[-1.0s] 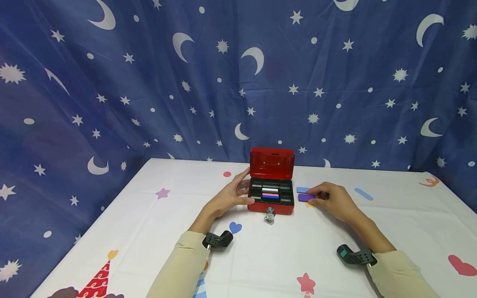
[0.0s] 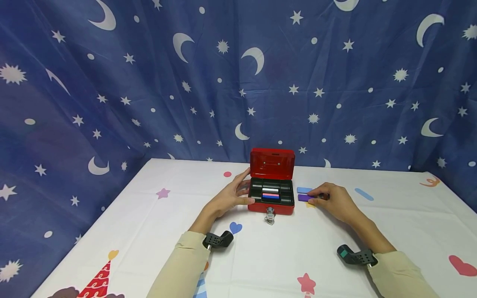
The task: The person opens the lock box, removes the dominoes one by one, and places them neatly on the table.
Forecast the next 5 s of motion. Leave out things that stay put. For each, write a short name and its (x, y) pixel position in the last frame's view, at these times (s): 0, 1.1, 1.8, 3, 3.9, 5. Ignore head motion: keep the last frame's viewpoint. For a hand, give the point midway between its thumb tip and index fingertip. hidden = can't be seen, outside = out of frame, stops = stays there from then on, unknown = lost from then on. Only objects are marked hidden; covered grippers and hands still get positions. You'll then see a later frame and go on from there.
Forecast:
white domino: (271, 190) (271, 190) (271, 190) (268, 191) (269, 190) (284, 183)
right hand: (308, 198) (304, 189) (284, 185) (269, 190) (271, 190) (287, 183)

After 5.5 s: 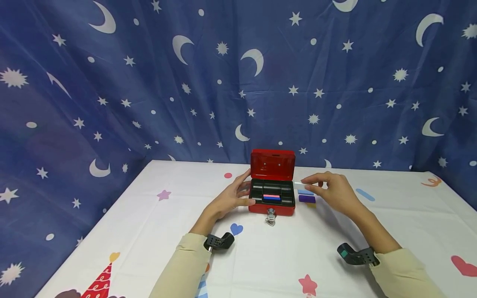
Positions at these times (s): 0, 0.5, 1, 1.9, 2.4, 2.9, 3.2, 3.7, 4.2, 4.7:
white domino: (301, 183) (313, 187) (320, 191) (326, 200) stops
right hand: (304, 186) (315, 188) (322, 192) (328, 198) (329, 200) (329, 200) (329, 200) (328, 200) (329, 197) (326, 192)

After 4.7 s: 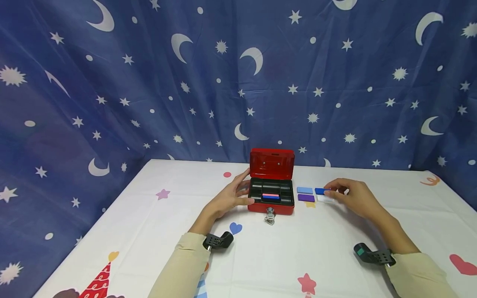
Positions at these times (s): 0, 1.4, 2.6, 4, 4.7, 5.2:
blue domino: (271, 198) (271, 198) (269, 198) (275, 190) (276, 191) (279, 187)
right hand: (325, 191) (275, 193) (272, 199) (277, 191) (277, 191) (281, 187)

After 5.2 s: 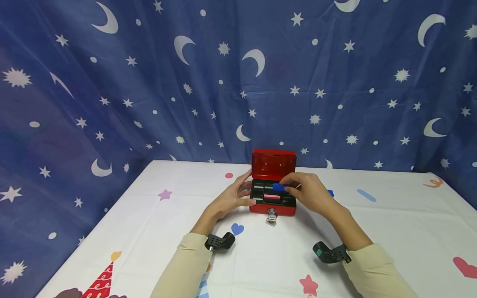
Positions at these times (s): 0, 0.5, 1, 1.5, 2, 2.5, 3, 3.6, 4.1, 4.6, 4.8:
blue domino: (280, 188) (296, 189) (309, 198) (311, 207) stops
right hand: (282, 188) (299, 190) (312, 198) (313, 208) stops

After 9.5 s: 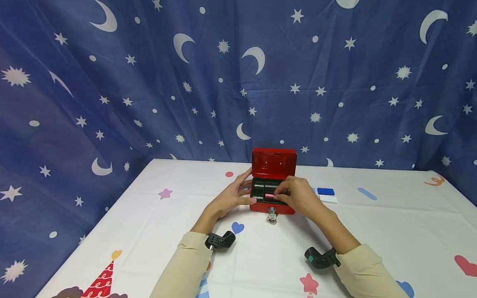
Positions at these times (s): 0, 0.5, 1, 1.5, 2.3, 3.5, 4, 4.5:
pink domino: (271, 195) (271, 197) (271, 197) (271, 197) (271, 198) (279, 190) (279, 190) (296, 189)
right hand: (274, 197) (274, 198) (274, 197) (273, 199) (272, 198) (280, 191) (281, 193) (298, 191)

